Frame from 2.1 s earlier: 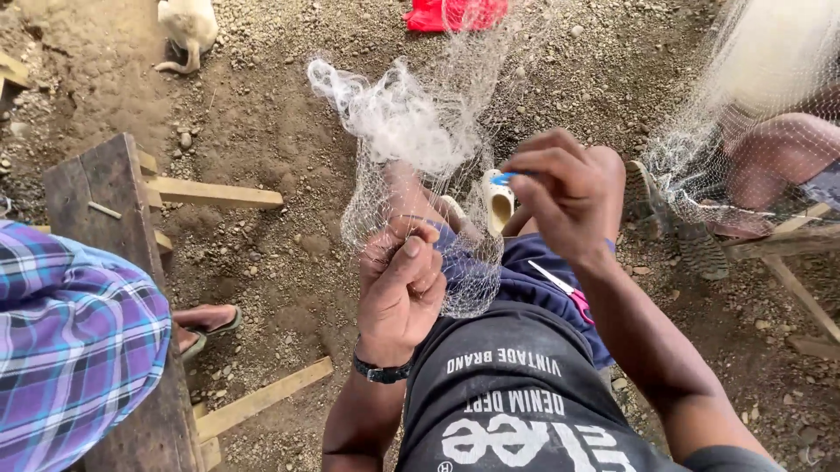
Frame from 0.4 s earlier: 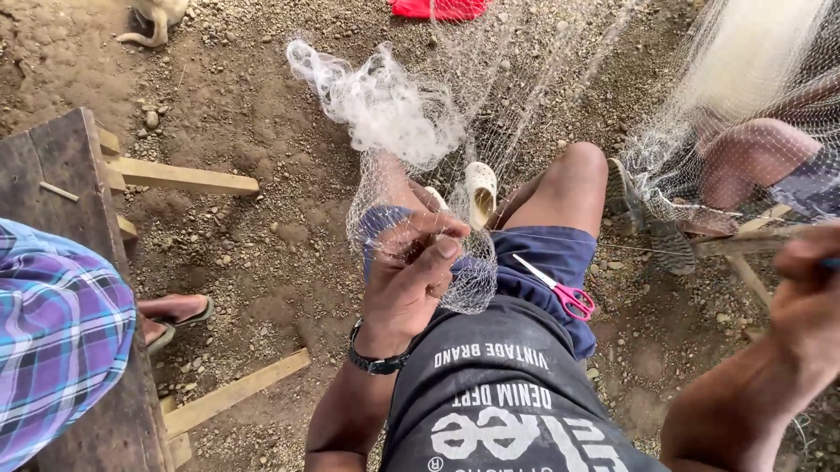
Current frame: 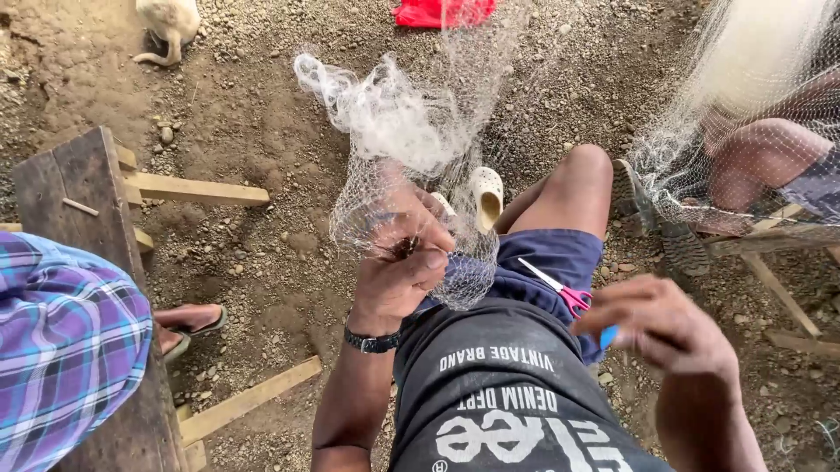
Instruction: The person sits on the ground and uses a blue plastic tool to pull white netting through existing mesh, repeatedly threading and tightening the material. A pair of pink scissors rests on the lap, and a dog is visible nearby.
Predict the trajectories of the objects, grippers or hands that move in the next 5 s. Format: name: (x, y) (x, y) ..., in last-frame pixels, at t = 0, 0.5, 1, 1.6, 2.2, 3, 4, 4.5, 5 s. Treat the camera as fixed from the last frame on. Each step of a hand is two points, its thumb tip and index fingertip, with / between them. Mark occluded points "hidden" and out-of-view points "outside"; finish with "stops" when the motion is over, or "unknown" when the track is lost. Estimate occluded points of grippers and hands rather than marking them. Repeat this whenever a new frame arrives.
blue plastic netting needle: (609, 336) (487, 267) (513, 233) (477, 299) (621, 275) (644, 320) (523, 364) (521, 375) (409, 430)
white mesh fishing net: (409, 160) (407, 159) (398, 160) (412, 155) (407, 159) (387, 163) (414, 163) (412, 165) (422, 162)
left hand: (433, 259)/(430, 226) (429, 245)/(454, 254) (408, 263)/(410, 245) (421, 240)/(452, 252) (448, 241)/(463, 242) (413, 231)/(425, 217) (448, 220)/(461, 217) (409, 226)/(455, 225) (482, 234)/(480, 231)
right hand: (627, 333)/(619, 345) (502, 262)/(479, 253) (519, 227)/(500, 225) (491, 289)/(469, 268) (634, 314)/(584, 225) (618, 287)/(592, 279) (520, 347)/(493, 343) (511, 362)/(485, 348) (445, 419)/(400, 356)

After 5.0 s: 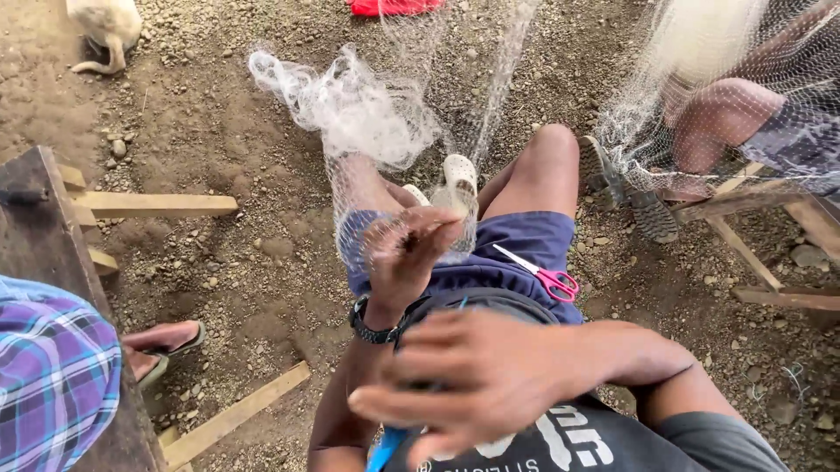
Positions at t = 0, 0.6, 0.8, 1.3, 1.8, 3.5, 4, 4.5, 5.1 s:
blue plastic netting needle: (391, 441) (478, 226) (473, 233) (470, 222) (512, 239) (727, 270) (582, 341) (561, 344) (566, 339)
white mesh fishing net: (386, 157) (378, 159) (377, 161) (376, 162) (364, 167) (358, 168) (368, 155) stops
left hand: (454, 228)/(451, 224) (451, 251)/(459, 237) (459, 253)/(461, 243) (452, 251)/(451, 242) (436, 244)/(435, 231) (434, 239)/(422, 225) (398, 225)/(429, 209) (418, 203)/(440, 200) (411, 209)/(433, 206)
right hand: (427, 425)/(377, 363) (492, 222)/(493, 212) (495, 247)/(494, 215) (487, 219)/(499, 194) (524, 229)/(531, 219) (693, 264)/(696, 221) (570, 331)/(545, 319) (545, 335)/(524, 329) (550, 326)/(527, 318)

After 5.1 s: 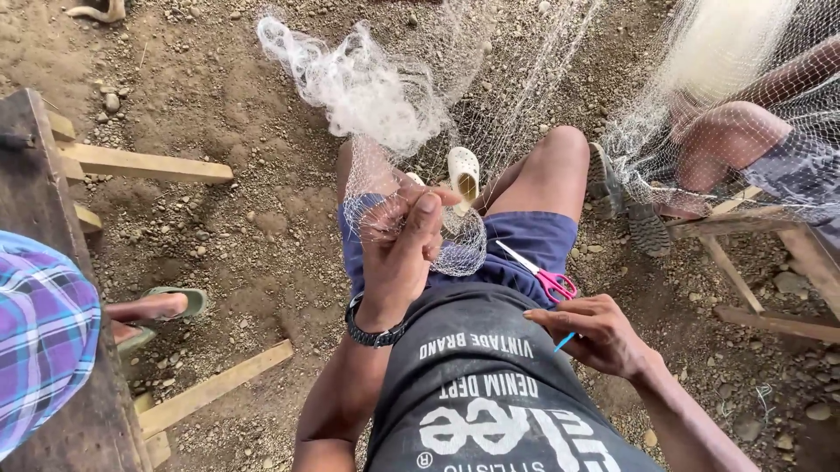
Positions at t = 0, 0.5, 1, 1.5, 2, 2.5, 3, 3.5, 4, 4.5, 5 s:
blue plastic netting needle: (566, 341) (563, 333) (559, 332) (556, 330) (554, 328) (553, 327) (552, 327) (549, 325) (579, 252) (505, 235) (515, 240)
white mesh fishing net: (391, 136) (387, 137) (389, 140) (388, 144) (389, 140) (391, 140) (393, 139) (392, 140) (393, 143) (399, 112) (417, 116)
left hand: (430, 195)/(451, 194) (406, 191)/(438, 184) (438, 209)/(453, 184) (427, 200)/(442, 188) (427, 203)/(442, 197) (432, 208)/(447, 196) (436, 210)/(456, 196) (436, 216)/(459, 194) (426, 227)/(458, 198) (366, 131)/(414, 110) (448, 145)/(469, 158)
right hand: (551, 326)/(529, 317) (548, 325)/(528, 314) (543, 324)/(523, 312) (542, 324)/(521, 312) (541, 322)/(519, 309) (541, 322)/(519, 308) (542, 322)/(518, 309) (538, 320)/(515, 308) (553, 257)/(541, 219) (467, 224)/(465, 213) (483, 228)/(477, 221)

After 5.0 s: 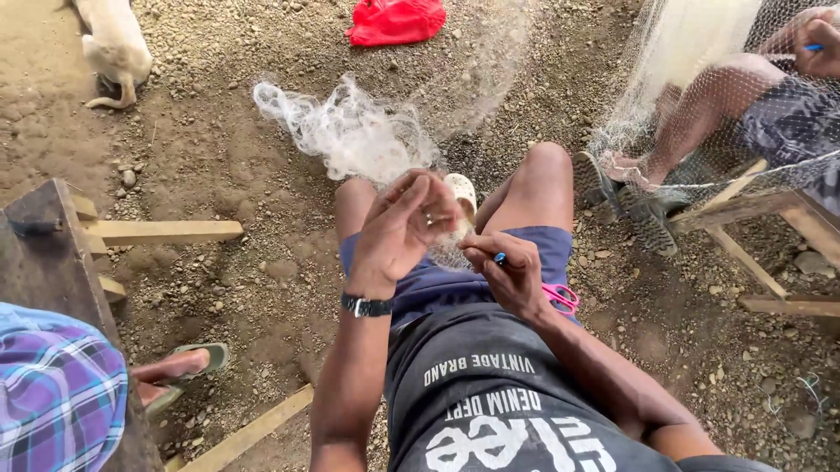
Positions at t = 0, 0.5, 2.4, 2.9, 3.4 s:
blue plastic netting needle: (500, 258) (497, 262) hidden (650, 384) (506, 225)
white mesh fishing net: (391, 157) (364, 169) (359, 186) stops
left hand: (422, 180)/(443, 188) (372, 204)/(392, 206) (422, 264)/(416, 252) (426, 250)/(424, 236) (423, 262)/(434, 258)
right hand: (468, 250)/(462, 245) (469, 269)/(464, 248) unknown

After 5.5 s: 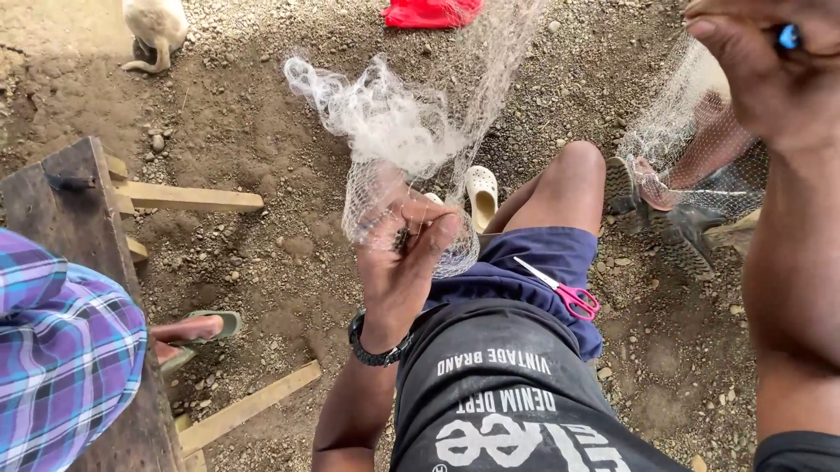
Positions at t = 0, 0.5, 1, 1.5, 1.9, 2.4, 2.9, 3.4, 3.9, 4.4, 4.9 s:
blue plastic netting needle: (787, 37) (677, 159) (679, 224) (490, 458) (471, 201) (446, 224) (466, 218) (704, 351) (626, 361) (689, 385) (704, 313)
white mesh fishing net: (404, 160) (405, 158) (404, 158) (409, 156) (386, 159) (390, 160) (396, 158) (393, 159) (395, 158) (397, 156) (404, 157)
left hand: (441, 233)/(432, 221) (442, 244)/(442, 265) (417, 231)/(424, 220) (440, 240)/(447, 229) (400, 222)/(409, 226) (418, 230)/(428, 227) (446, 228)/(455, 217) (445, 246)/(452, 234) (441, 244)/(431, 229) (433, 247)/(428, 221) (438, 232)/(439, 226)
right hand: (693, 28)/(705, 24) (630, 148)/(633, 144) (636, 228)/(617, 218) (505, 468)/(430, 411) (477, 205)/(472, 188) (465, 219)/(458, 204) (458, 247)/(445, 237) (721, 341)/(658, 305) (585, 335)/(561, 321) (602, 349)/(592, 332) (628, 269)/(621, 265)

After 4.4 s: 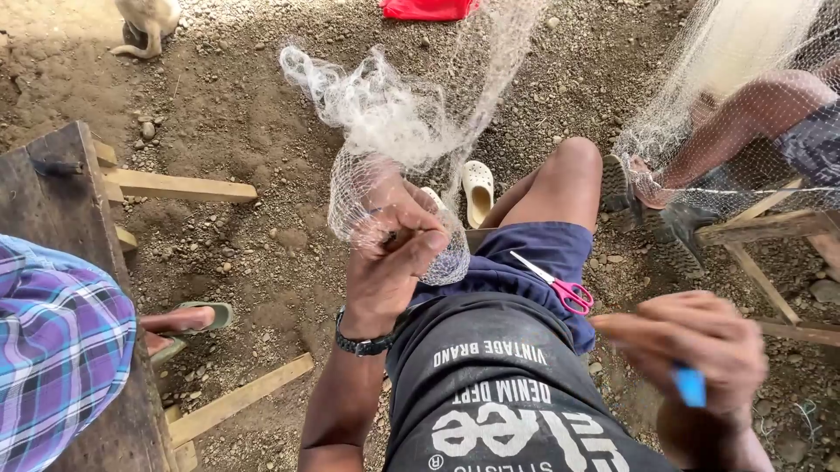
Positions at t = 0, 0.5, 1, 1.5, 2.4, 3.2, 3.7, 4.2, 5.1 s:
blue plastic netting needle: (689, 384) (704, 313) (535, 306) (546, 289) (430, 184) (489, 212) (764, 275) (664, 263) (503, 244)
white mesh fishing net: (399, 152) (406, 153) (417, 146) (389, 142) (379, 142) (407, 150) (404, 163) (410, 156) (419, 150)
left hand: (435, 245)/(430, 219) (440, 230)/(441, 224) (476, 167)/(492, 165) (426, 185)/(432, 169) (379, 200)/(393, 203) (455, 209)/(461, 201) (444, 272)/(434, 238) (441, 238)/(456, 236) (481, 260)/(487, 261)
right hand: (602, 348)/(593, 331) (629, 268)/(621, 264) (510, 281)/(499, 275) (515, 280)/(500, 249) (441, 179)/(433, 171) (507, 213)/(488, 196) (811, 304)/(832, 350) (624, 324)/(588, 305) (512, 239)/(511, 228)

